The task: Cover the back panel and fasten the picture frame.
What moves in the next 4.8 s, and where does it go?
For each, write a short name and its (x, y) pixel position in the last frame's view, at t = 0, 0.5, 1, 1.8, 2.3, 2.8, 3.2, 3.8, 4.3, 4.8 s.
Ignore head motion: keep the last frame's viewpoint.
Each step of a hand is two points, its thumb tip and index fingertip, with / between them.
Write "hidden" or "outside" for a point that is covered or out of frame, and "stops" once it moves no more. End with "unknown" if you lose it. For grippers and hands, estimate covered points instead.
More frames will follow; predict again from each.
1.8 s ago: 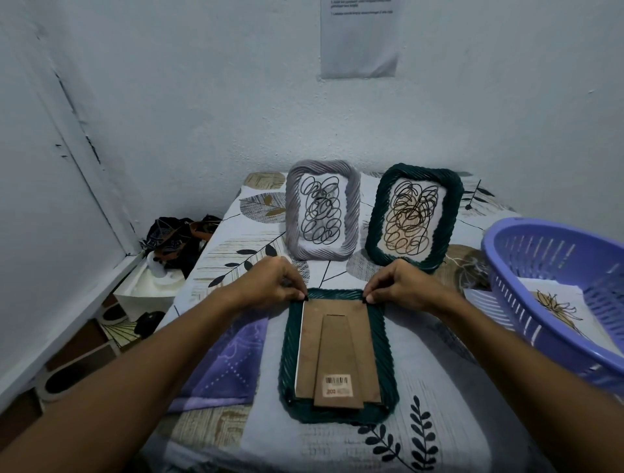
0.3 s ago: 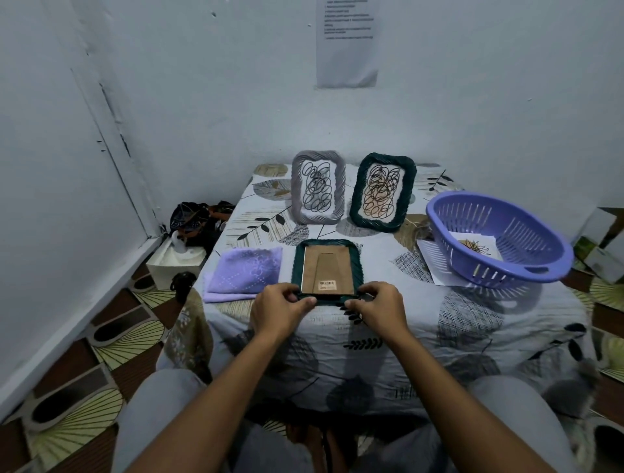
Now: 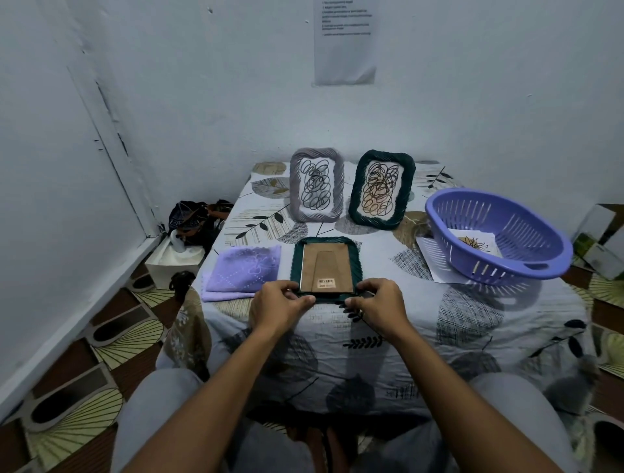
dark green picture frame: (326, 270) (326, 270) (326, 270) (326, 268) (326, 269) (326, 267) (328, 261) (348, 217) (335, 241) (338, 256)
left hand: (314, 294)/(297, 283) (315, 293)/(300, 281) (316, 294)/(303, 281) (315, 294)/(300, 277) (314, 296)/(300, 277) (315, 256)/(299, 242) (323, 243)/(308, 242) (339, 202)/(342, 207) (300, 228)/(322, 232) (335, 287)/(310, 240)
right hand: (343, 303)/(354, 290) (342, 303)/(349, 290) (346, 299)/(350, 286) (346, 296)/(352, 276) (346, 297)/(352, 276) (360, 260)/(360, 254) (358, 263)/(349, 256) (334, 215)/(340, 198) (366, 235)/(352, 230) (367, 257)/(356, 251)

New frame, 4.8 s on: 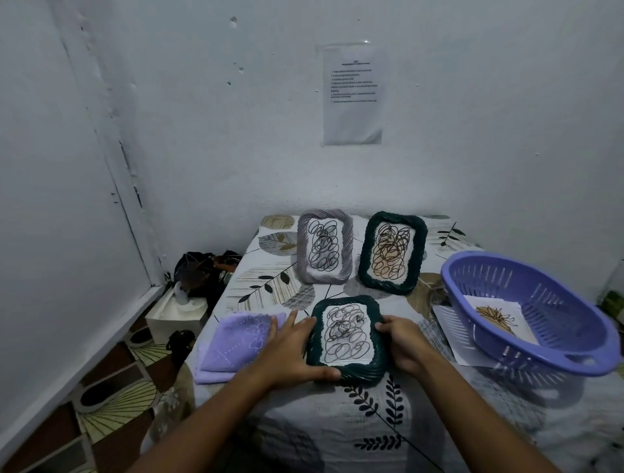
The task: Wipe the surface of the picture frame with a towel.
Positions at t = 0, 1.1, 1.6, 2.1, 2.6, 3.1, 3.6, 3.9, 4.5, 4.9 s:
light purple towel: (234, 344) (234, 344) (234, 344) (227, 346) (241, 325) (391, 255) (370, 303) (368, 302) (355, 305) (380, 306)
left hand: (344, 375)/(316, 312) (285, 365)/(273, 308) (225, 391)/(218, 323) (226, 391)/(217, 323) (230, 385)/(213, 313) (318, 379)/(305, 309) (329, 378)/(313, 318) stops
right hand: (379, 331)/(367, 324) (314, 311)/(307, 300) (264, 314)/(278, 306) (252, 332)/(275, 328) (263, 297)/(265, 299) (381, 265)/(389, 273) (341, 307)/(359, 308) (337, 306)/(341, 317) (325, 318)/(321, 310) (351, 314)/(357, 319)

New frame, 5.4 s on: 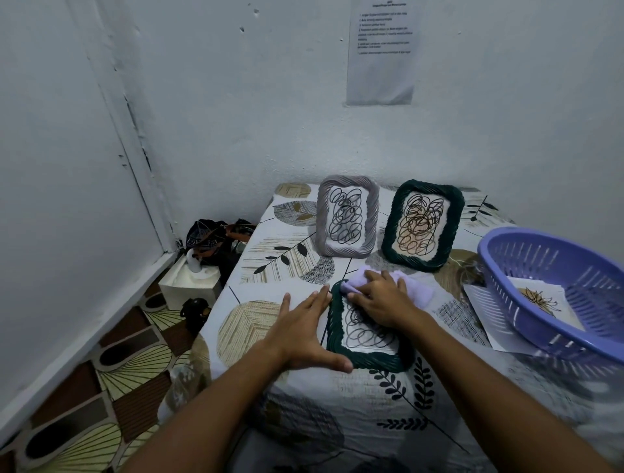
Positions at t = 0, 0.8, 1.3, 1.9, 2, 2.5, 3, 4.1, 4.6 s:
light purple towel: (390, 285) (385, 291) (387, 293) (385, 300) (384, 298) (382, 319) (402, 324) (424, 303) (422, 313)
left hand: (355, 364)/(329, 283) (356, 368)/(330, 287) (353, 366)/(334, 292) (352, 368)/(333, 295) (352, 369)/(333, 295) (351, 370)/(331, 295) (351, 368)/(337, 295) stops
right hand: (348, 292)/(349, 290) (348, 303)/(347, 301) (347, 298)/(346, 297) (348, 312)/(344, 307) (347, 313)/(344, 308) (350, 339)/(347, 342) (379, 345)/(377, 355) (382, 312)/(386, 323) (384, 322)/(383, 331)

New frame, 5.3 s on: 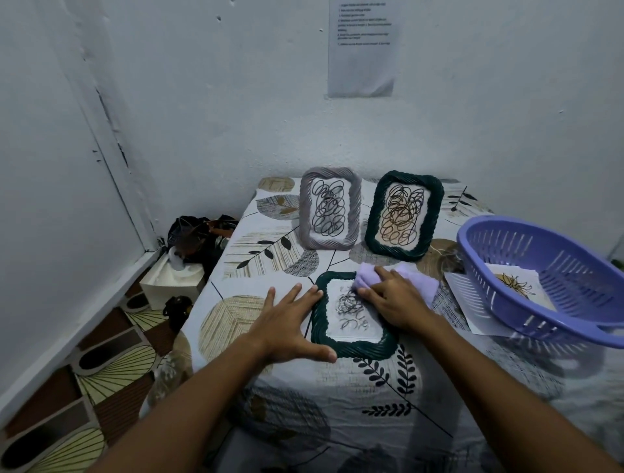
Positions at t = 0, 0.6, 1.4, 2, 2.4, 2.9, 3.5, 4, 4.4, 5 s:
light purple towel: (398, 281) (396, 294) (389, 311) (376, 282) (372, 306) (368, 276) (367, 290) (376, 276) (399, 280) (377, 277)
left hand: (337, 354)/(322, 286) (337, 356)/(322, 288) (338, 358)/(323, 288) (337, 356)/(323, 287) (336, 358)/(322, 287) (335, 356)/(320, 284) (339, 355)/(308, 272) (338, 355)/(315, 272) (338, 357)/(319, 281) (343, 355)/(322, 286)
right hand: (359, 288)/(362, 294) (360, 307)/(358, 307) (357, 332)/(355, 334) (342, 298)/(345, 300) (344, 327)/(345, 324) (333, 284)/(335, 279) (333, 302)/(335, 296) (342, 281)/(346, 284) (365, 282)/(375, 292) (334, 282)/(334, 276)

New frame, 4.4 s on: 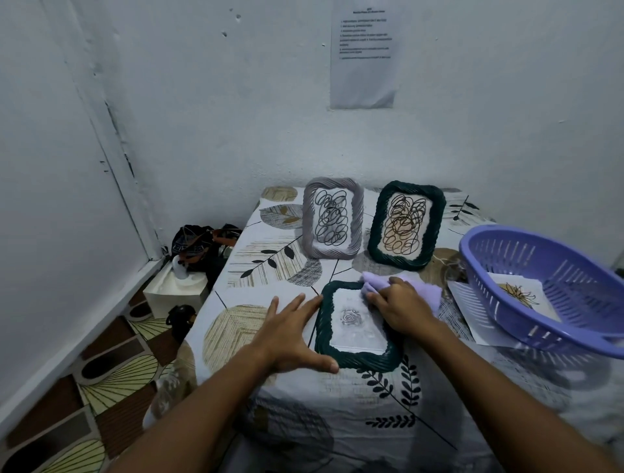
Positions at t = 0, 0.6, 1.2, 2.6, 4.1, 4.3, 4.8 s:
light purple towel: (402, 289) (379, 286) (378, 287) (369, 300) (409, 291) (412, 298) (414, 312)
right hand: (368, 291)/(377, 301) (337, 291)/(337, 284) (335, 291)/(336, 286) (336, 319)/(334, 314) (366, 292)/(377, 305) (370, 304)/(377, 311) (376, 317)/(380, 316)

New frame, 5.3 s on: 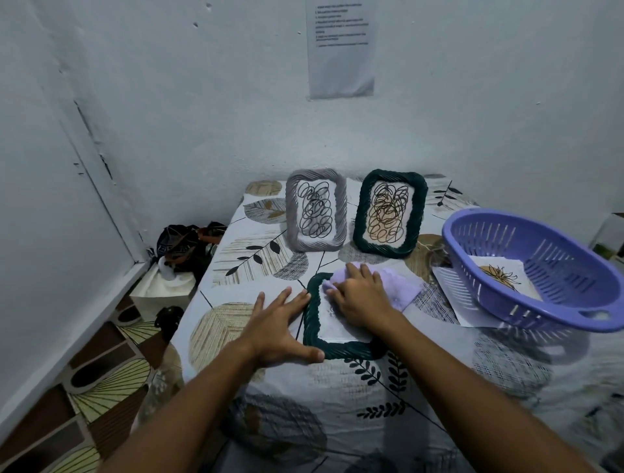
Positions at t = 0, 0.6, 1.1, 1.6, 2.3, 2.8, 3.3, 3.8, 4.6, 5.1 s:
light purple towel: (378, 283) (372, 281) (372, 280) (361, 287) (385, 312) (394, 276) (393, 302) (391, 281) (360, 306) (391, 299)
right hand: (329, 285)/(330, 284) (330, 296)/(328, 288) (329, 285)/(331, 284) (320, 301)/(317, 294) (364, 336)/(377, 353) (359, 286)/(361, 286) (363, 319)/(365, 323) (348, 284)/(348, 280) (328, 337)/(317, 324) (363, 317)/(361, 307)

